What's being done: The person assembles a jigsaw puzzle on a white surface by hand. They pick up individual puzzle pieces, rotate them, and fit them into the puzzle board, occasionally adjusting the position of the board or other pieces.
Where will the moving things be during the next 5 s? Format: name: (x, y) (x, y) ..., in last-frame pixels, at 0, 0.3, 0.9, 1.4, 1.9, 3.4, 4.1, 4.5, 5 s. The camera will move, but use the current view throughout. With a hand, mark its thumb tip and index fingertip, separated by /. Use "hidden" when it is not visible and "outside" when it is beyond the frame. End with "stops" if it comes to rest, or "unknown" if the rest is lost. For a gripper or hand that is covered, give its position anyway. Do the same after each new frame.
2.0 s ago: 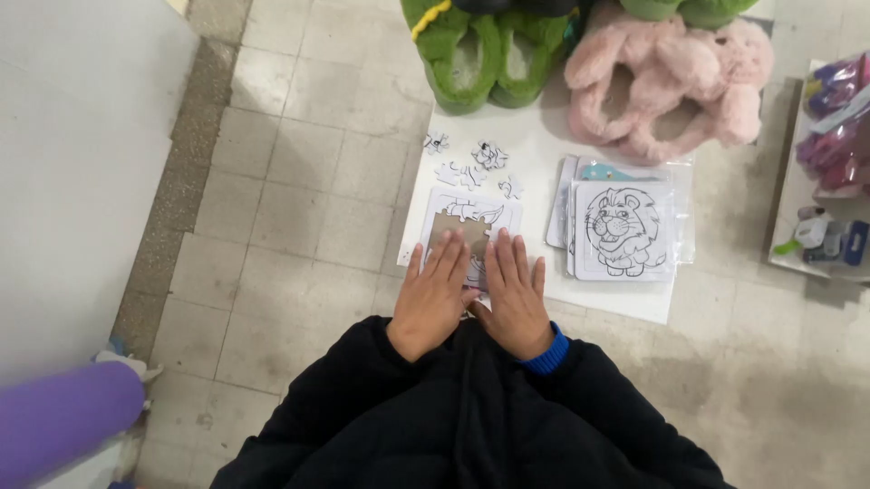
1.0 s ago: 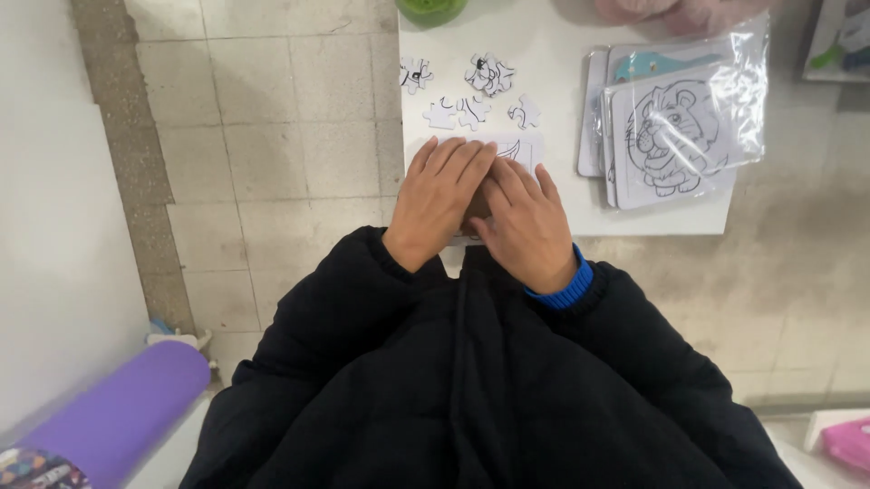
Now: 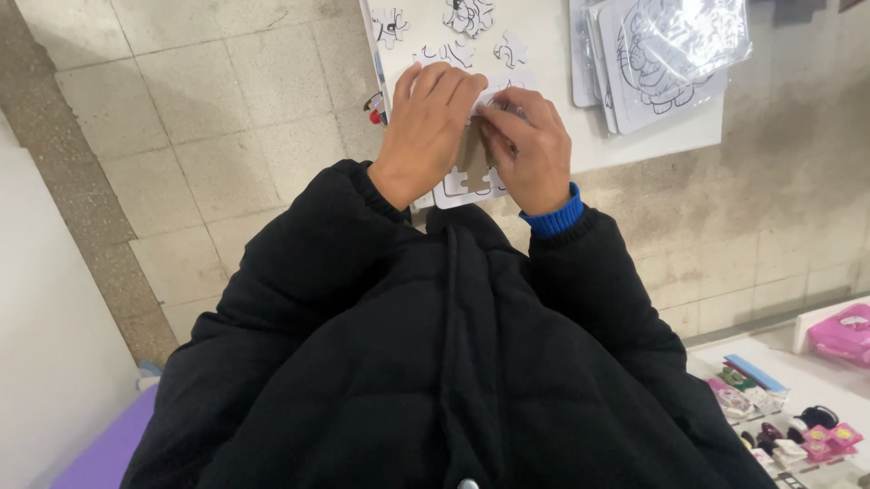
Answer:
white jigsaw board with brown backing: (478, 144) (467, 128) (466, 134) (476, 142) (481, 144) (488, 138) stops
white puzzle piece with straight lines: (481, 103) (468, 89) (465, 97) (466, 104) (470, 106) (500, 78) (517, 82) (534, 74) (524, 84)
left hand: (457, 116)/(480, 80) (447, 104)/(468, 70) (446, 106)/(465, 80) (427, 129)/(447, 99) (440, 148)/(450, 113) (426, 153)/(447, 108) (429, 151)/(449, 104) (431, 155)/(449, 108) (436, 159)/(444, 118)
right hand: (489, 130)/(485, 109) (484, 109)/(484, 87) (477, 106)/(483, 95) (493, 134)/(498, 83) (472, 125)/(490, 94) (511, 78)/(505, 54) (539, 73)/(531, 49) (537, 82)/(529, 52) (543, 67)/(532, 48)

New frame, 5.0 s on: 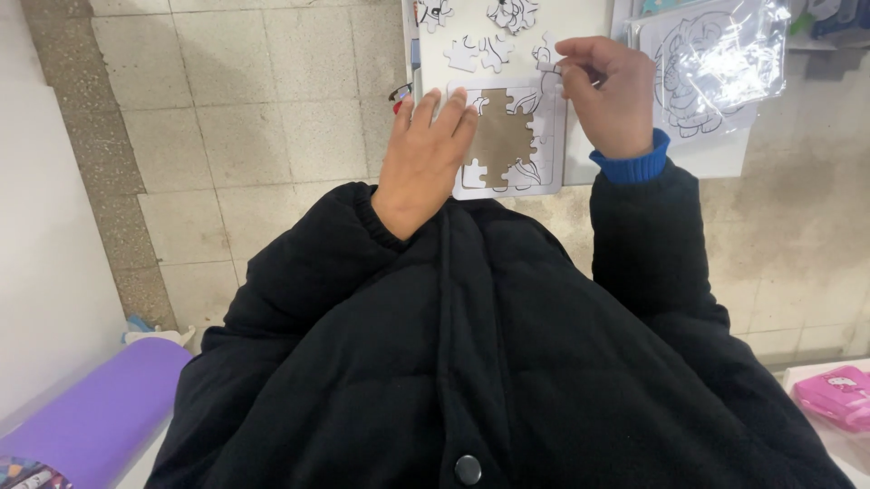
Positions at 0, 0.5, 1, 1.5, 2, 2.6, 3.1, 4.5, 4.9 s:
white puzzle piece with straight lines: (552, 79) (509, 55) stops
white puzzle piece with small curved markings: (545, 54) (545, 54) (544, 53) (532, 92) (508, 95) (486, 103) stops
right hand: (570, 67)/(562, 48) (551, 58)/(570, 20) (549, 61)/(558, 20) (540, 99)/(536, 84) (509, 113)/(504, 47) (502, 96)/(494, 81) (500, 103)/(486, 88) (515, 102)/(507, 77) (503, 118)/(502, 97)

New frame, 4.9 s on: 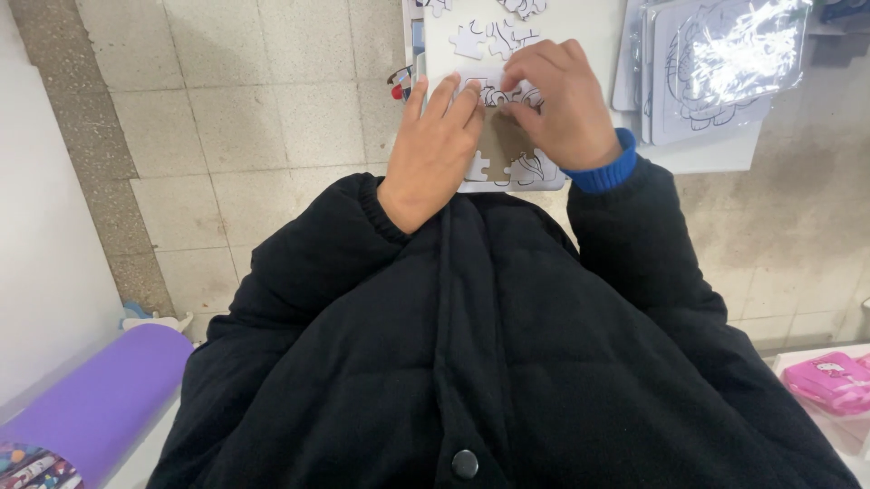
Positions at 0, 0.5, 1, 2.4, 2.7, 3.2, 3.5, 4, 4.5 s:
white puzzle piece with small curved markings: (498, 94) (536, 47) hidden hidden hidden hidden hidden hidden (557, 44)
mostly blank white puzzle piece: (469, 41) (469, 41) (469, 41) (469, 41) (473, 52) (475, 47) (477, 48) (513, 76) (502, 98)
right hand: (511, 108)/(511, 86) (537, 56)/(544, 38) (478, 58)/(469, 24) (473, 58)/(465, 17) (478, 61)/(477, 41) (475, 61)/(476, 15) (473, 61)/(470, 17) (523, 76)/(529, 63) (516, 93)/(517, 84)

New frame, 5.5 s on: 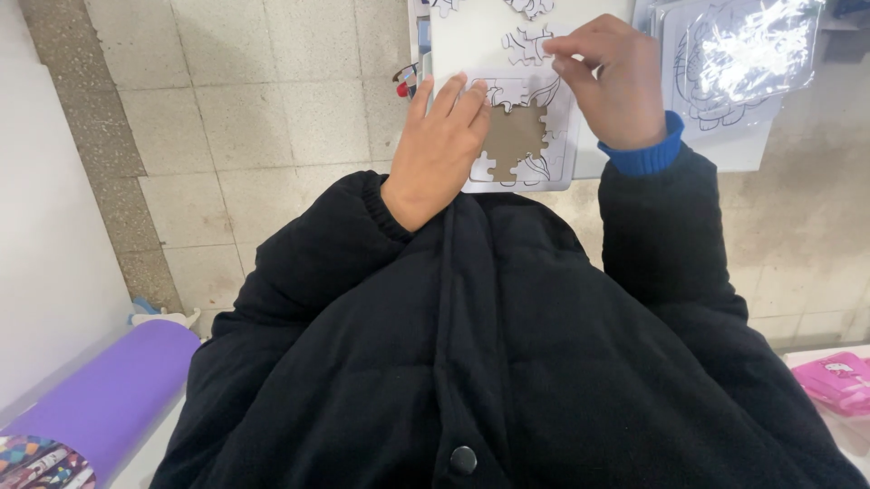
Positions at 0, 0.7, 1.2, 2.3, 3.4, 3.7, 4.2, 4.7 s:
mostly blank white puzzle piece: (508, 94) (501, 93) (507, 98) (507, 59) stops
white puzzle piece with dense wavy lines: (530, 7) (530, 7) (530, 7) (554, 37) (541, 38) stops
white puzzle piece with long curved lines: (517, 48) (517, 48) (517, 48) (517, 48) (501, 99) (499, 97) (499, 98) (508, 97)
left hand: (471, 131)/(484, 98) (474, 131)/(485, 101) (471, 135)/(482, 103) (468, 135)/(477, 125) (471, 133)/(478, 116) stops
right hand: (564, 60)/(553, 47) (511, 111)/(522, 80) (524, 100)/(531, 88) (583, 37)/(573, 28) (513, 93)/(518, 82) (514, 91)/(516, 80) (512, 93)/(510, 83) (555, 78)/(564, 61)

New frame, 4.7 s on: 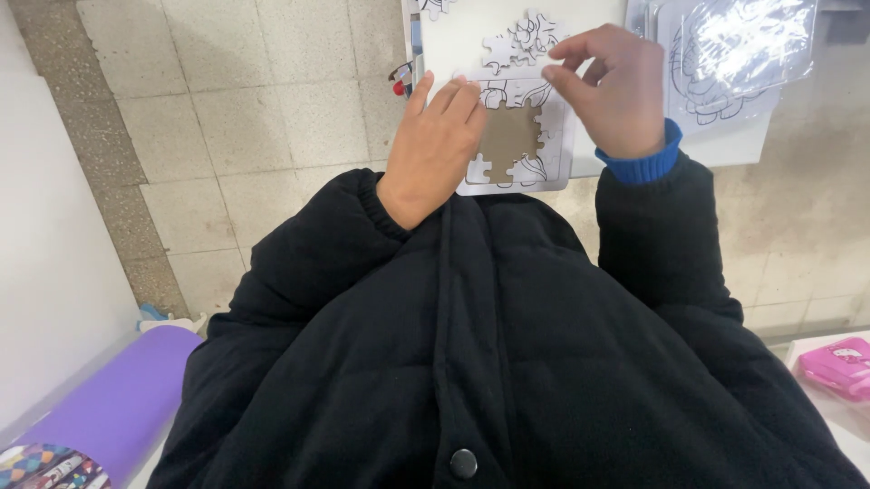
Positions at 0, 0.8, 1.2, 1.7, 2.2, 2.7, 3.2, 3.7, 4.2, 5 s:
white puzzle piece with straight lines: hidden hidden hidden hidden hidden hidden hidden hidden outside (503, 95)
white puzzle piece with dense wavy lines: (534, 33) (534, 33) (534, 33) (534, 33) (546, 35) (522, 31) (502, 20) stops
white puzzle piece with long curved lines: (502, 92) (506, 93) (509, 94) (528, 67) hidden hidden hidden hidden (560, 42) (560, 42)
left hand: (465, 127)/(475, 107) (472, 123)/(488, 74) (474, 125)/(491, 75) (461, 122)/(492, 71) (466, 125)/(489, 95) (468, 127)/(492, 97) (475, 127)/(488, 102) (474, 128)/(485, 107) (475, 129)/(483, 106) (477, 129)/(484, 95)
right hand: (548, 73)/(557, 55) (509, 115)/(519, 82) (510, 114)/(515, 87) (541, 67)/(537, 53) (537, 55)/(544, 16) (548, 35)/outside (522, 54)/(544, 20) (525, 46)/(547, 10) (550, 9)/outside (513, 90)/(517, 79)

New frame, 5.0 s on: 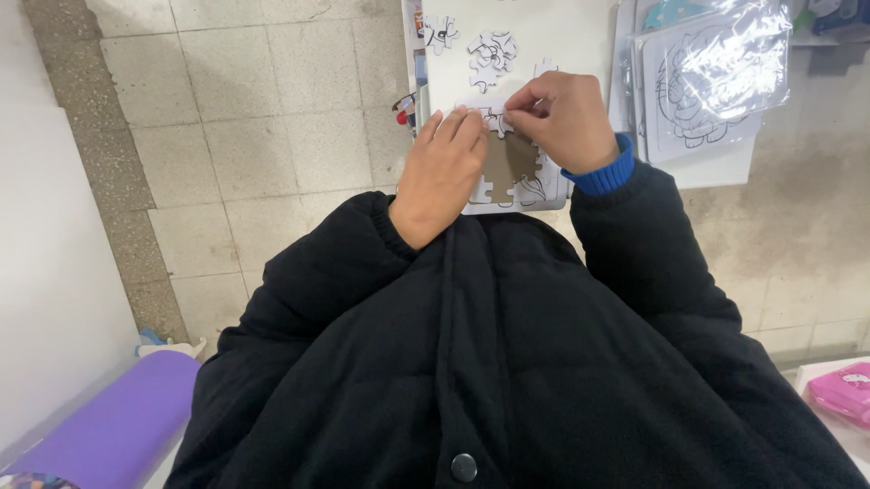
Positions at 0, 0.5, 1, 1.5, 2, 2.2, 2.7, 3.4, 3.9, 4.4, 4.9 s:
right hand: (508, 115)/(512, 105) (505, 122)/(501, 108) (519, 123)/(505, 108) (521, 113)/(535, 78) (521, 117)/(528, 106) (516, 114)/(533, 106) (522, 111)/(537, 110) (522, 116)/(534, 111) (512, 112)/(531, 105) (525, 112)/(523, 105) (527, 113)/(522, 107)

